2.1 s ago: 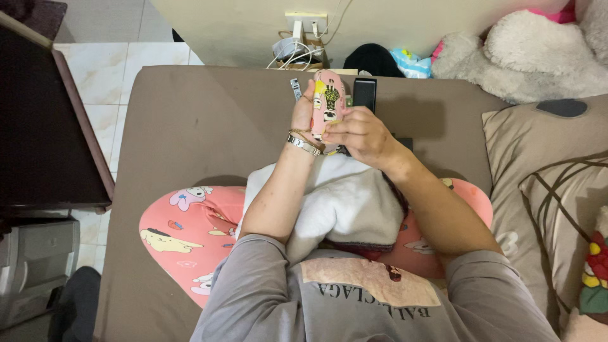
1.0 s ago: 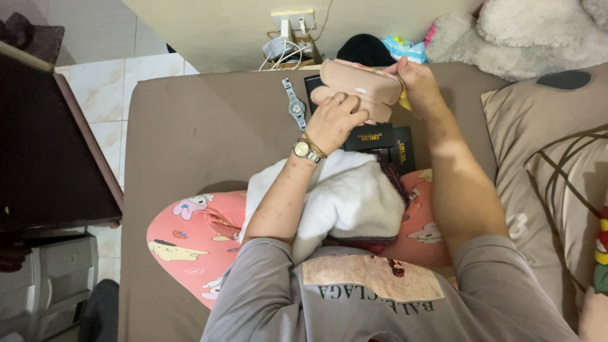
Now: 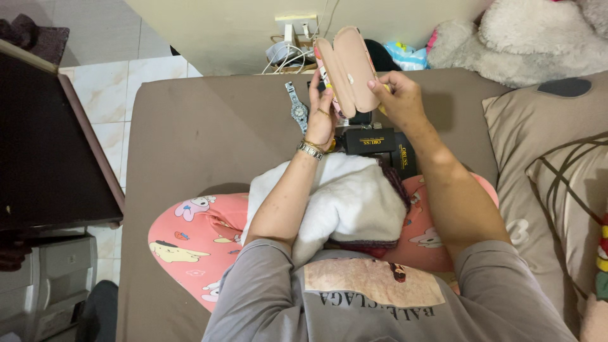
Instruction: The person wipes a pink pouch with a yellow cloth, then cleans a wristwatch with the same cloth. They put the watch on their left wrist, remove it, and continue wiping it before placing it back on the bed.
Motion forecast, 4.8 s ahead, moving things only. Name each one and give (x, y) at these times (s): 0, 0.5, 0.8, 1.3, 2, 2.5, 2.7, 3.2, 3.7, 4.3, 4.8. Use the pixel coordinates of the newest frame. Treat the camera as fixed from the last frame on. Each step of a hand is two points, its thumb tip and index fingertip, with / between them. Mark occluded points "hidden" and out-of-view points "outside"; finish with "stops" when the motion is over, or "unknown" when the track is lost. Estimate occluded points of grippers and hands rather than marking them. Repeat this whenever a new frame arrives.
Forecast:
pink patterned glasses case: (346, 73) (360, 85) (359, 86) (365, 90) (365, 85) (368, 86) (369, 87) (353, 79) (353, 82) (366, 89) (364, 91)
small yellow cloth: (385, 95) (380, 84) (367, 78) (377, 83) (379, 69) (382, 70) (383, 70) (363, 73) (360, 77) (371, 76) (371, 91)
left hand: (328, 88)/(319, 70) (346, 100)/(347, 85) (339, 100)/(344, 86) (347, 102)/(352, 87) (350, 111)/(349, 84) (356, 118)/(350, 84) (358, 118)/(351, 83) (343, 100)/(340, 80) (341, 100)/(339, 82) (357, 106)/(349, 82) (349, 103)/(350, 86)
right hand: (371, 84)/(375, 85) (368, 86)/(379, 76) (364, 99)/(362, 90) (362, 103)/(362, 95) (365, 95)/(367, 87) (367, 93)/(370, 91) (368, 92)/(373, 92) (383, 86)/(385, 86) (382, 82)/(381, 76) (362, 97)/(364, 91) (374, 89)/(371, 88)

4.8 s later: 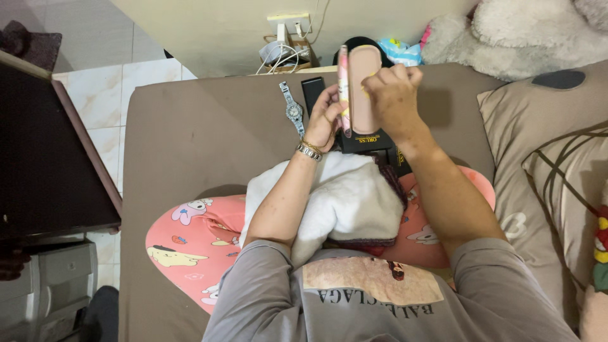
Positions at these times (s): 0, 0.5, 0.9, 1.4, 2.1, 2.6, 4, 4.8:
pink patterned glasses case: (359, 90) (353, 90) (357, 97) (343, 85) (354, 98) (343, 88) (359, 106) (357, 98)
small yellow cloth: (366, 89) (363, 95) (361, 100) (342, 120) (360, 105) hidden (360, 95) (360, 92)
left hand: (344, 103)/(345, 85) (333, 99)/(340, 89) (338, 104)/(345, 90) (323, 94)/(329, 83) (344, 107)/(343, 89) (334, 98)/(329, 83) (342, 102)/(357, 92) (332, 95)/(346, 97)
right hand: (368, 88)/(365, 87) (354, 106)/(356, 101) (359, 98)/(363, 93) (352, 121)/(351, 118) (367, 93)/(368, 96) (348, 124)/(349, 123) (366, 86)/(369, 84) (342, 121)/(343, 116)

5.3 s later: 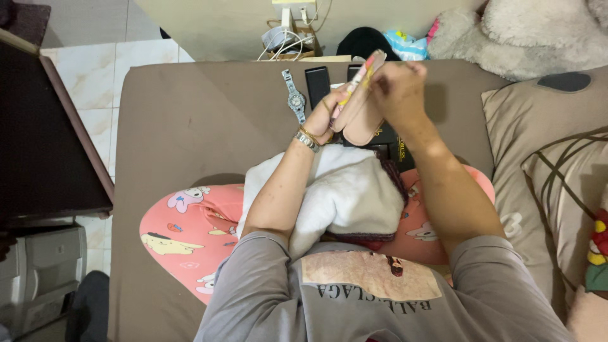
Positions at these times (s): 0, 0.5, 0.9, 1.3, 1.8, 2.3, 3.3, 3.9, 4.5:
pink patterned glasses case: (362, 99) (365, 97) (366, 98) (358, 89) (361, 89) (378, 105) (377, 107) (374, 95) (366, 93)
small yellow cloth: (367, 82) (360, 92) (354, 102) (348, 110) hidden hidden (383, 77) (380, 73) (377, 69)
left hand: (346, 94)/(361, 86) (347, 89)/(360, 89) (346, 92)/(358, 88) (333, 86)/(347, 79) (335, 88)/(352, 90) (357, 101)/(371, 90) (358, 102)/(372, 92) (349, 96)/(361, 88) (349, 92)/(360, 76)
right hand: (371, 82)/(374, 79) (355, 108)/(354, 109) (360, 97)/(361, 95) (356, 112)/(354, 108) (351, 115)/(350, 112) (388, 74)/(390, 81) (380, 75)/(385, 67) (354, 98)/(362, 86) (374, 74)/(386, 71)

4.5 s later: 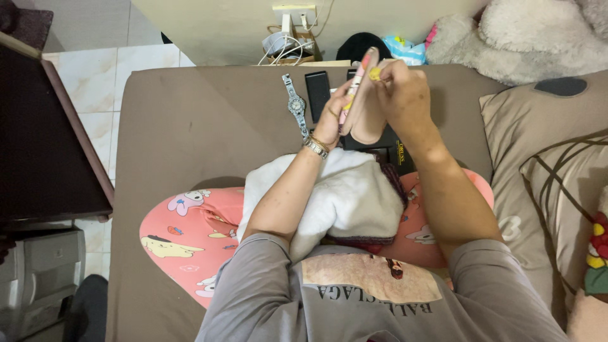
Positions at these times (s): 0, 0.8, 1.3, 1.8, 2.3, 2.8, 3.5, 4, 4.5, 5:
pink patterned glasses case: (365, 97) (349, 80) (346, 80) (341, 85) (352, 88) (360, 97) (366, 94) (365, 89) (362, 88) (357, 90)
small yellow cloth: (375, 73) (344, 103) (338, 114) (350, 119) (399, 114) (391, 121) hidden hidden hidden (393, 121)
left hand: (348, 95)/(359, 80) (327, 85)/(332, 68) (323, 84)/(328, 68) (321, 84)/(324, 73) (329, 90)/(334, 79) (342, 99)/(342, 87) (344, 102)/(349, 94) (343, 100)/(348, 90) (345, 100)/(349, 90) (356, 107)/(348, 87)
right hand: (373, 77)/(384, 75) (350, 104)/(352, 102) (347, 110)/(349, 111) (363, 115)/(360, 113) (399, 109)/(398, 104) (395, 116)/(395, 109) (387, 76)/(366, 82) (388, 70)/(364, 62) (381, 73)/(370, 60) (365, 83)/(366, 61)

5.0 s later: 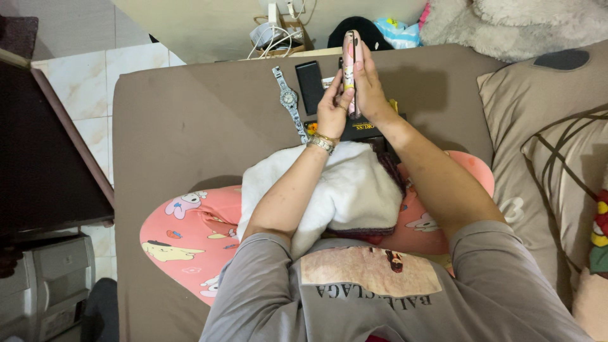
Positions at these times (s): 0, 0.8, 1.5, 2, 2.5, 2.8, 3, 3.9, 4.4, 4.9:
pink patterned glasses case: (352, 73) (400, 65) (391, 81) stops
black box lid with gold lettering: (365, 126) (365, 126) (364, 127) (355, 118) (333, 77) (322, 80) (318, 84) stops
left hand: (352, 91)/(343, 71) (341, 87)/(350, 90) (357, 126)/(347, 111) (340, 109)/(340, 105) (316, 88)/(317, 90) (315, 91)/(310, 98) (313, 97)/(304, 99) (314, 104)/(304, 94) (315, 105)/(306, 97) (334, 107)/(332, 98)
right hand: (360, 65)/(361, 42) (408, 47)/(404, 53) (392, 75)/(399, 60) (374, 93)/(373, 94) (338, 98)/(341, 86) (328, 101)/(335, 83) (326, 105)/(332, 88) (332, 114)/(324, 96) (332, 114)/(323, 97) (356, 91)/(355, 84)

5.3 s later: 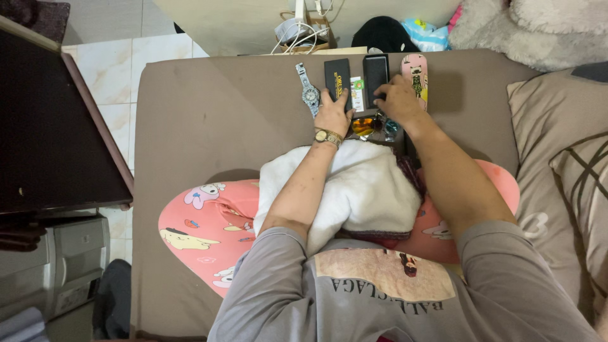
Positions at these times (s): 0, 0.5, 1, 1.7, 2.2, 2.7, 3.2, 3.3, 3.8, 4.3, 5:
small green packet: (357, 85) (357, 85) (357, 85) (361, 89) (383, 85) (381, 98) (381, 98) (381, 98) (381, 98) (381, 98) hidden
left hand: (353, 111)/(346, 89) (348, 109)/(335, 87) (341, 93)/(338, 93) (351, 95)/(349, 92) (372, 103)/(372, 100) (348, 92)/(348, 90) stops
right hand: (376, 104)/(376, 95) (374, 96)/(376, 89) (367, 97)/(363, 92) (364, 90)/(364, 85) (385, 84)/(385, 79) (376, 81)/(375, 78) (356, 97)/(355, 96) (355, 97)/(355, 96) (374, 82)/(373, 75) (380, 87)/(378, 83) (357, 97)/(351, 75)

